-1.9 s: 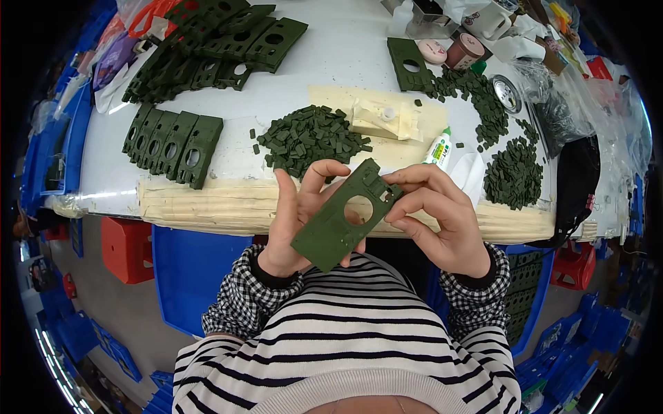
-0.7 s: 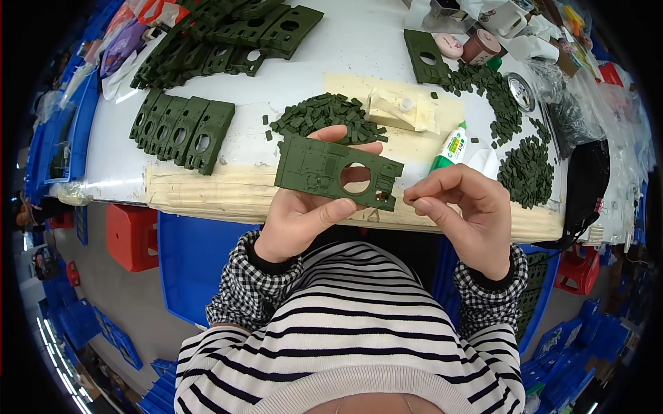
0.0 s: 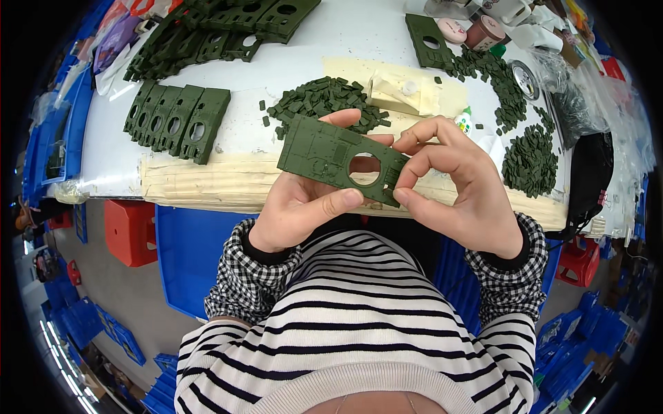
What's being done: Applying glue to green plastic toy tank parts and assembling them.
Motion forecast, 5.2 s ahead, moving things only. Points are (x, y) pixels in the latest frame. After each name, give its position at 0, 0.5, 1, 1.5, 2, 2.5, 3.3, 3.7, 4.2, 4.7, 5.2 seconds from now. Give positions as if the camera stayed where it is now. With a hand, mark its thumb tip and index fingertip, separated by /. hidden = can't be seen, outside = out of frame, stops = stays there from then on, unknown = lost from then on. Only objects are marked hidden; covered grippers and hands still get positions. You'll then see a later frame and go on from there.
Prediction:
green plastic tank hull: (341, 160) (340, 160) (342, 162) (342, 163) (337, 157) (343, 162) (339, 161) (347, 163) (346, 164) (298, 155) (237, 156)
left hand: (366, 193)/(353, 108) (364, 192)/(350, 108) (367, 195)/(353, 111) (366, 193)/(357, 114) (355, 183)/(346, 103) (362, 188)/(353, 106) (347, 184)/(343, 102) (350, 187)/(356, 110) (354, 190)/(355, 110) (293, 163)/(306, 114) (225, 160)/(229, 133)
right hand: (406, 198)/(414, 190) (404, 196)/(412, 186) (405, 194)/(413, 186) (407, 198)/(416, 189) (397, 216)/(397, 184) (397, 218)/(391, 191) (404, 230)/(423, 173) (388, 245)/(397, 204) (374, 229)/(380, 204) (402, 225)/(418, 186) (387, 209)/(390, 198)

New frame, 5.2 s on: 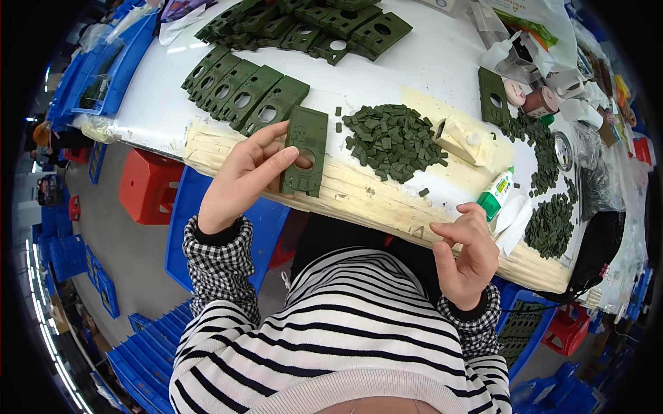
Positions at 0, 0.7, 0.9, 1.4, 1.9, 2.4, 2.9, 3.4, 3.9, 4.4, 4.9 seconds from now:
green plastic tank hull: (306, 151) (310, 130) (318, 122) stops
green plastic tank hull: (276, 106) (276, 106) (276, 106) (263, 103) (354, 155) (423, 193) (433, 208) (429, 212) stops
small green plastic cover piece: hidden hidden hidden hidden (531, 193) (541, 193) (467, 208) (458, 202) (451, 197) stops
left hand: (291, 151)/(297, 127) (310, 173)/(291, 123) (285, 150)/(265, 121) (256, 128)/(249, 118) (332, 196)/(268, 112) (396, 226)/(383, 142) (410, 229)/(426, 182) (410, 232)/(430, 189) (406, 232)/(426, 188) stops
right hand: (431, 239)/(436, 230) (426, 239)/(430, 233) (428, 240)/(432, 235) (474, 230)/(478, 227) (539, 196)/(542, 194) (547, 192)/(550, 193) (470, 217)/(473, 204) (463, 210)/(463, 206) (456, 203)/(456, 201) stops

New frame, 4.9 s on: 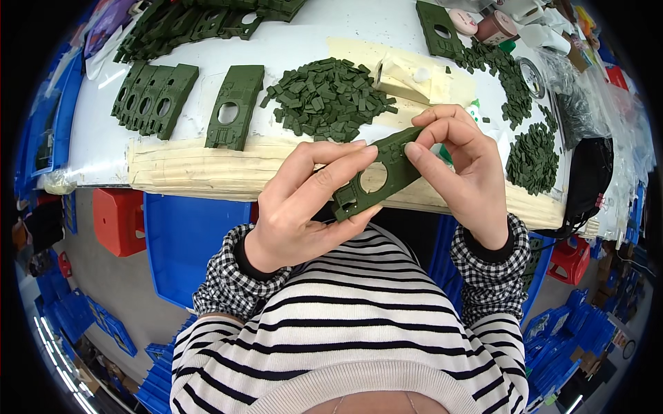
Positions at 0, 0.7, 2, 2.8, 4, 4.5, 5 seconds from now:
green plastic tank hull: (378, 173) (375, 177) (319, 195) (346, 199) (377, 197) stops
small green rectangular plastic piece: hidden hidden (391, 101) (419, 144) (370, 183) stops
left hand: (367, 202)/(372, 149) (367, 206)/(368, 152) (298, 224)/(291, 132) (330, 215)/(329, 123) (371, 213)/(372, 128) stops
right hand: (413, 152)/(418, 152) (413, 155)/(421, 153) (404, 127)/(405, 126) (424, 153)/(421, 141) (380, 190)/(383, 184) (376, 191)/(382, 186) (378, 192)/(386, 188)

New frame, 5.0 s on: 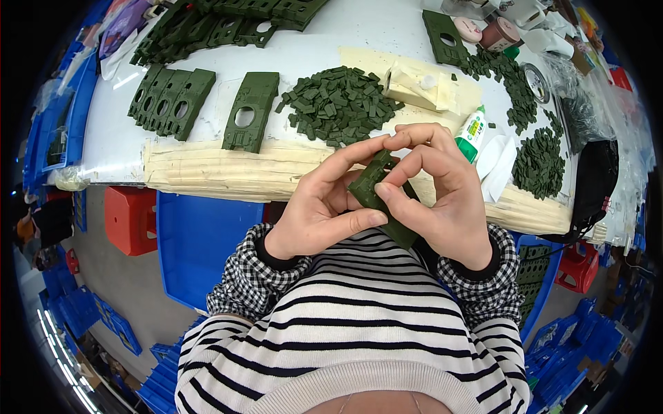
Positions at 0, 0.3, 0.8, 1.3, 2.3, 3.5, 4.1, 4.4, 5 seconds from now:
green plastic tank hull: (384, 199) (386, 201) (381, 220) (383, 222) (361, 175) (352, 148) stops
small green plastic hatch piece: hidden hidden hidden hidden hidden (435, 191) (397, 191) stops
left hand: (383, 216)/(381, 135) (383, 216)/(382, 136) (369, 197)/(386, 133) (374, 204)/(385, 133) (388, 219)/(381, 138) (370, 181)/(366, 114) (370, 185)/(360, 107) (370, 184)/(357, 110) (371, 186)/(360, 106)
right hand: (387, 194)/(395, 190) (389, 192)/(398, 186) (417, 184)/(425, 163) (395, 194)/(403, 161) (507, 165)/(514, 156) (442, 193)/(444, 181) (409, 197)/(413, 190) (406, 197)/(410, 190) (404, 197)/(410, 189)

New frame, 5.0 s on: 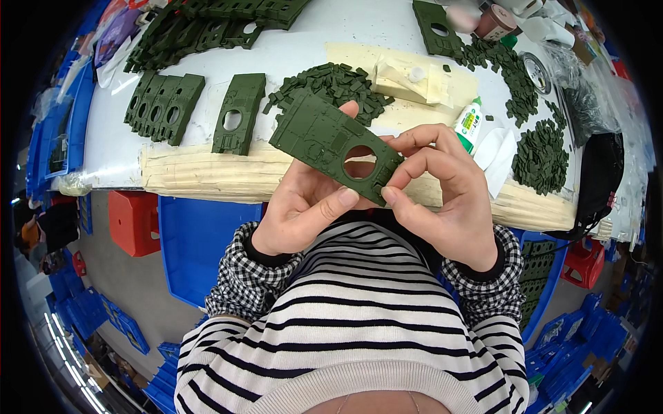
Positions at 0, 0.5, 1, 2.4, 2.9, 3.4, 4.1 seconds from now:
green plastic tank hull: (338, 149) (338, 152) (341, 152) (385, 159) (179, 128) (191, 122) (205, 116)
left hand: (356, 187)/(345, 103) (358, 189)/(348, 110) (361, 188)/(354, 111) (374, 236)/(335, 143) (202, 156)/(174, 139) (214, 154)/(180, 130) (174, 132)/(166, 121)
right hand: (392, 196)/(399, 189) (395, 198)/(403, 194) (396, 198)/(405, 189) (447, 139)/(436, 114) (382, 162)/(367, 133) (371, 184)/(361, 174) (525, 127)/(526, 125)

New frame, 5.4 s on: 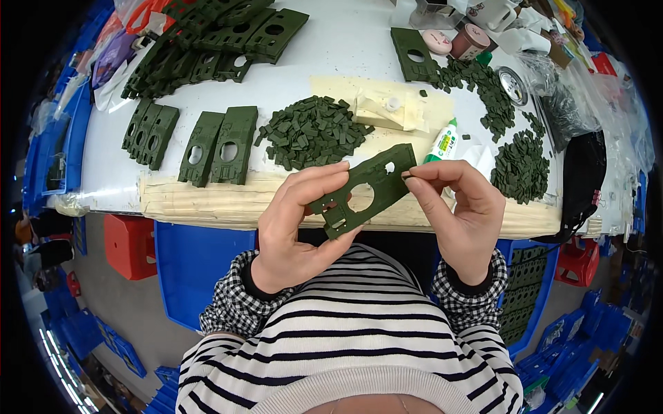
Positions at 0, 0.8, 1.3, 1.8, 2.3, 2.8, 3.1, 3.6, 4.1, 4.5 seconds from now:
green plastic tank hull: (365, 190) (367, 198) (366, 198) (364, 204) (342, 195) (284, 172) (284, 172) (266, 177) (284, 203) (339, 220)
small green plastic cover piece: (406, 175) (395, 176) (395, 177) (392, 180) hidden hidden hidden hidden hidden hidden
small green rectangular plastic piece: (358, 176) (358, 176) (358, 176) (358, 176) (358, 176) (358, 176) (350, 174) (346, 174) (376, 161) (383, 172)
left hand: (351, 225)/(341, 174) (355, 228)/(343, 182) (357, 230)/(343, 183) (356, 236)/(340, 190) (336, 233)/(312, 176) (278, 212)/(233, 166) (280, 212)/(237, 165) (235, 220)/(208, 158) (225, 203)/(253, 143) (302, 211)/(334, 155)
right hand: (412, 188)/(414, 175) (399, 185)/(400, 179) (401, 184)/(402, 178) (396, 185)/(405, 182) (403, 185)/(412, 177) (366, 177)/(374, 168) (360, 175)/(369, 169) (356, 174)/(364, 165) (387, 169)/(377, 147) (393, 180)/(390, 167)

